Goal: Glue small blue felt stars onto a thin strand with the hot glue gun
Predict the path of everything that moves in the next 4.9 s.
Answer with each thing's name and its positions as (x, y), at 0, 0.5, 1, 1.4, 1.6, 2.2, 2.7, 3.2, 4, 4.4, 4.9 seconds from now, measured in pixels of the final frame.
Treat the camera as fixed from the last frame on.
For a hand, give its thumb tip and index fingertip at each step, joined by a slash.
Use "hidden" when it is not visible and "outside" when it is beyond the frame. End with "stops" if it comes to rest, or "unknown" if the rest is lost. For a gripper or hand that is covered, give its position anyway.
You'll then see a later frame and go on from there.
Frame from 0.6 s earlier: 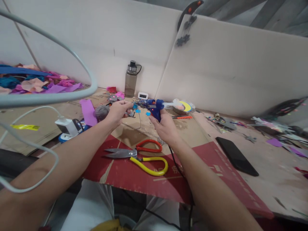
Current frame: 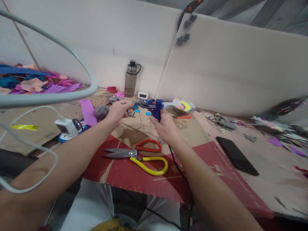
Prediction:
blue hot glue gun: (156, 107) (156, 107) (156, 107) (155, 107) (157, 106) (156, 107) (145, 112) (155, 116) (171, 123) stops
thin strand with blue felt stars: (136, 107) (136, 107) (135, 106) (134, 104) (135, 105) (134, 103) (131, 103) (135, 104) (140, 108) (139, 108) (141, 111)
left hand: (135, 105)/(132, 106) (135, 105)/(132, 106) (136, 105)/(132, 107) (134, 104)/(130, 104) (133, 103)/(131, 105) (133, 103)/(130, 104) (130, 102)/(127, 102) (134, 103)/(131, 104) (140, 106)/(137, 106) (140, 106)/(136, 107) (141, 108)/(139, 109)
right hand: (150, 115)/(150, 105) (150, 115)/(150, 105) (151, 116)/(150, 107) (151, 116)/(151, 110) (152, 115)/(152, 108) (152, 116)/(151, 109) (153, 119)/(148, 111) unknown

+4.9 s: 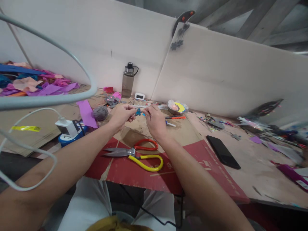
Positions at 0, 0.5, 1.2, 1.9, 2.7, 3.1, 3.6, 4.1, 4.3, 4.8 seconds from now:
thin strand with blue felt stars: (139, 112) (140, 114) (139, 116) (140, 115) (143, 116) (144, 117) (144, 116) (142, 118) stops
left hand: (139, 110)/(136, 111) (140, 113)/(140, 112) (140, 114)/(140, 114) (140, 114)/(140, 113) (144, 116)/(142, 115) (144, 118)/(144, 116) (144, 118)/(144, 118) (142, 116)/(142, 117) (142, 116)/(141, 117) (141, 114)/(139, 114)
right hand: (143, 109)/(142, 113) (143, 108)/(143, 112) (148, 114)/(146, 111) (147, 111)/(145, 114) (144, 110)/(146, 115) (143, 110)/(145, 116) (144, 109)/(145, 116) (145, 111)/(146, 118) (144, 112)/(146, 120) (144, 114)/(145, 121)

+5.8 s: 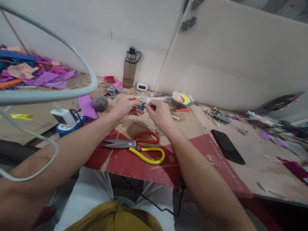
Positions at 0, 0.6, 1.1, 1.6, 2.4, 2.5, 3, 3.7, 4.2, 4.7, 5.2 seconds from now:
right hand: (146, 105)/(148, 111) (148, 105)/(148, 111) (146, 107)/(148, 113) (149, 102)/(149, 107) (149, 101)/(148, 106) (149, 101)/(148, 106) (149, 100)/(149, 107) (145, 101)/(149, 106) (145, 99)/(147, 102) (147, 104)/(142, 103) (149, 105)/(143, 106)

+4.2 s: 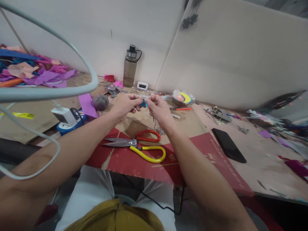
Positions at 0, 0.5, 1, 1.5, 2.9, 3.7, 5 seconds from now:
blue hot glue gun: (174, 116) (174, 116) (174, 116) (174, 116) (174, 116) (174, 116) (164, 114)
thin strand with blue felt stars: (143, 103) (143, 104) (145, 103) (146, 102) (149, 102) (142, 102) (126, 86)
left hand: (144, 101)/(142, 102) (145, 100)/(142, 103) (147, 100)/(145, 102) (147, 100)/(146, 100) (144, 97)/(143, 100) (142, 100)/(140, 100) (124, 85)/(122, 86)
right hand: (145, 98)/(148, 101) (147, 102)/(142, 101) (150, 103)/(144, 105) (150, 101)/(148, 98) (151, 98)/(151, 103) (147, 102)/(147, 103) (168, 108)/(166, 114)

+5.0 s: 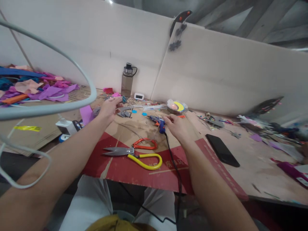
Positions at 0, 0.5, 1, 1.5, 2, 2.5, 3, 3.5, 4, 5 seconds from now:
blue hot glue gun: (159, 123) (162, 122) (164, 122) (157, 121) (156, 120) (162, 109) (155, 111) (152, 113) stops
thin strand with blue felt stars: (124, 99) (122, 96) (123, 98) (125, 100) (126, 103) (129, 108) (133, 110) stops

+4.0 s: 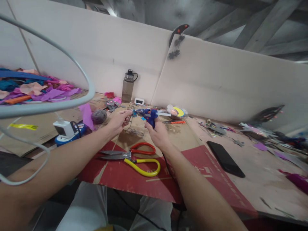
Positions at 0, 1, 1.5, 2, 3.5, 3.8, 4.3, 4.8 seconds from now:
blue hot glue gun: (151, 116) (151, 116) (157, 116) (159, 130) (164, 131) stops
left hand: (134, 112)/(131, 113) (133, 112)/(131, 114) (131, 111)/(128, 112) (135, 112)/(133, 113) (137, 110)/(136, 112) (138, 111)/(136, 112) (138, 112)/(137, 114) (138, 113)/(137, 115)
right hand: (146, 122)/(146, 120) (146, 122)/(146, 119) (151, 120)/(150, 119) (161, 126)/(163, 131) (140, 113)/(141, 116) (141, 113)/(141, 117) (141, 113)/(142, 117) (141, 113)/(141, 113)

